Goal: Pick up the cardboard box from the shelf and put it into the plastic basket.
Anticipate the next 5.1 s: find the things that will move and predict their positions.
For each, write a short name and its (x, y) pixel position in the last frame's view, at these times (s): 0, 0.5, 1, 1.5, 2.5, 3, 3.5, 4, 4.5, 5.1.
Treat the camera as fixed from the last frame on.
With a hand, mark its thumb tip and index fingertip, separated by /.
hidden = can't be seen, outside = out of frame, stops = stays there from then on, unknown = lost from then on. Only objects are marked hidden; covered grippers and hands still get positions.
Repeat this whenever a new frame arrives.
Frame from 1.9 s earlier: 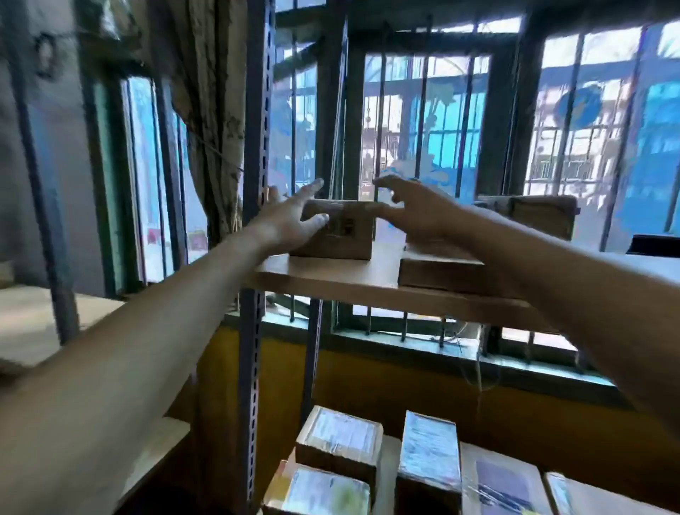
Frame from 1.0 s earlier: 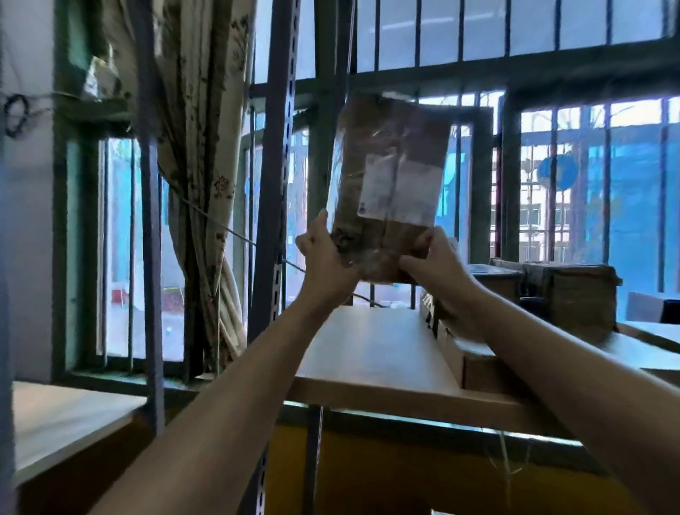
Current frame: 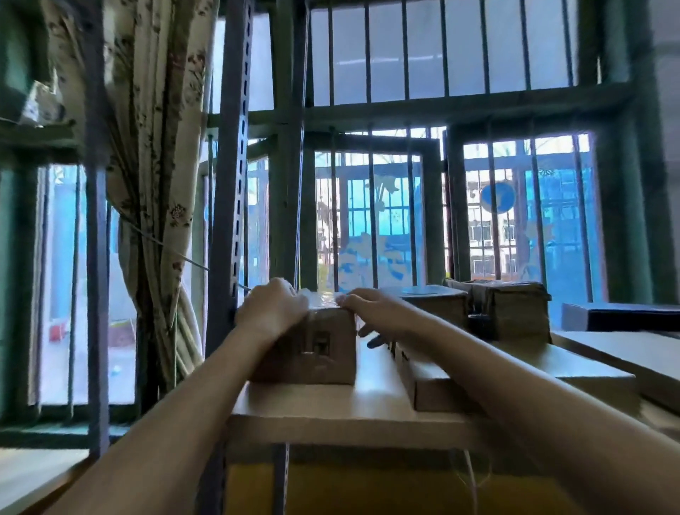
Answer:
small brown box with white shipping label: (430, 308) (431, 318) (426, 289) (415, 242) (428, 324) stops
flat cardboard box with red-stamped label and sticker above the barcode: (478, 377) (478, 377) (478, 377) (478, 377) (478, 377) (497, 392) (595, 276) outside outside hidden
left hand: (303, 292)/(299, 313) (415, 281)/(405, 259) (411, 291)/(409, 267) (413, 287)/(375, 240) (485, 347)/(476, 339) (473, 345)/(469, 362) (498, 245)/(482, 177) (640, 337)/(593, 233) (672, 365)/(643, 349) unknown
right hand: (337, 297)/(336, 310) (431, 285)/(430, 274) (430, 291)/(421, 271) (436, 277)/(438, 233) (481, 331)/(466, 322) (572, 447)/(522, 383) outside outside outside unknown

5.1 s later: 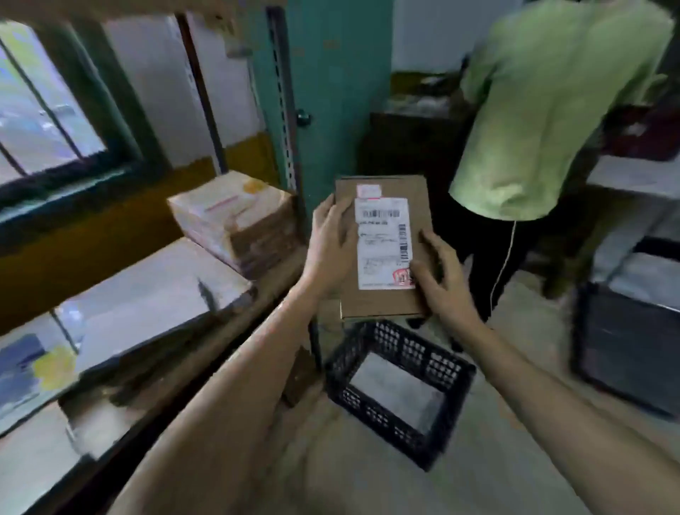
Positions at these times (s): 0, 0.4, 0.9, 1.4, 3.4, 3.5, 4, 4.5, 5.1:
flat cardboard box with red-stamped label and sticker above the barcode: (382, 246) (426, 342) (383, 363) (373, 369) hidden hidden hidden hidden hidden
left hand: (358, 224)/(351, 198) (414, 324)/(414, 313) (376, 363)/(377, 349) (367, 379)/(368, 365) unknown
right hand: (409, 264)/(420, 232) (440, 353)/(445, 336) (390, 369)/(394, 363) (375, 383)/(377, 375) unknown

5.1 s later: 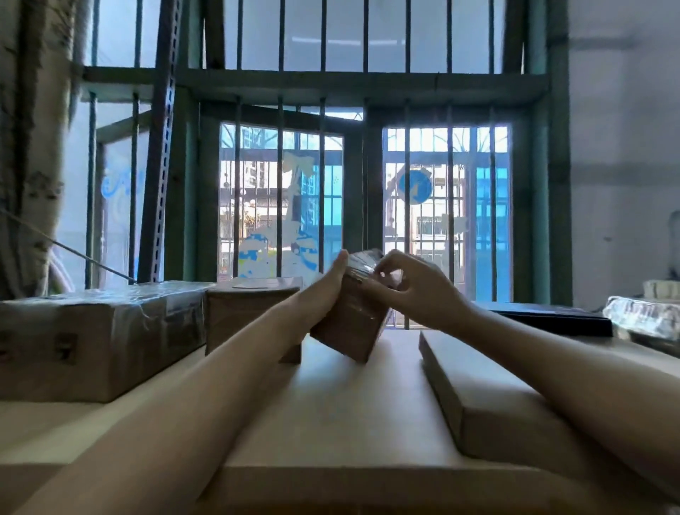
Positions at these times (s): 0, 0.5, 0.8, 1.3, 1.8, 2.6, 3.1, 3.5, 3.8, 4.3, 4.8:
flat cardboard box with red stamp at the label corner: (505, 398) (505, 398) (505, 398) (515, 384) (578, 270) outside outside hidden hidden hidden hidden
left hand: (351, 251)/(362, 276) (351, 279)/(356, 248) (478, 350)/(471, 319) (450, 346)/(412, 296) (540, 307)/(439, 254) outside outside unknown
right hand: (362, 284)/(372, 267) (398, 286)/(384, 252) (493, 381)/(443, 343) outside/(607, 418) outside outside unknown

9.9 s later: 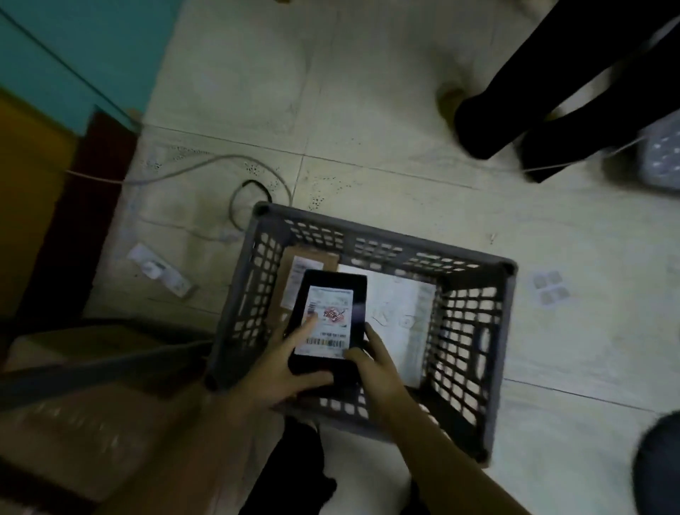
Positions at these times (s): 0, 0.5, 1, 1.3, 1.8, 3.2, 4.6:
flat black box with white label: (327, 324) (299, 286) stops
left hand: (331, 376)/(317, 311) (280, 311)/(288, 283) (186, 471)/(155, 277) unknown
right hand: (346, 353)/(357, 324) (306, 321)/(305, 292) outside/(340, 437) unknown

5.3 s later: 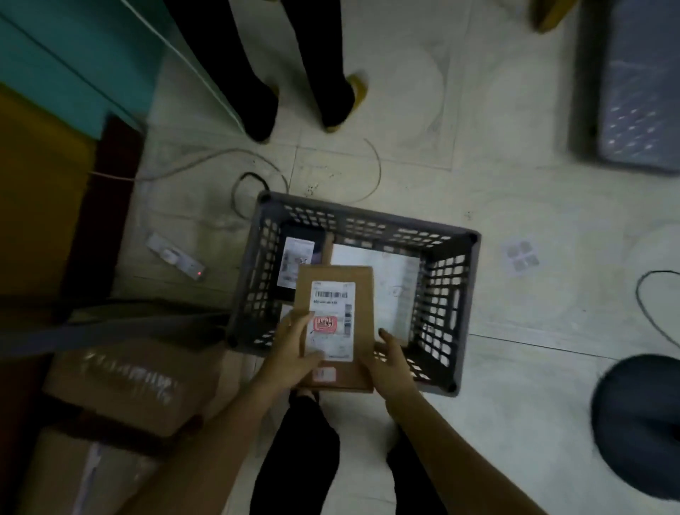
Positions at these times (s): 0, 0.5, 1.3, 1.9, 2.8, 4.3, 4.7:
flat cardboard box with red stamp mid-label: (335, 327) (297, 260) hidden hidden hidden hidden hidden
left hand: (322, 349)/(316, 311) (282, 300)/(280, 274) unknown
right hand: (362, 348)/(378, 329) (304, 277)/(326, 268) unknown

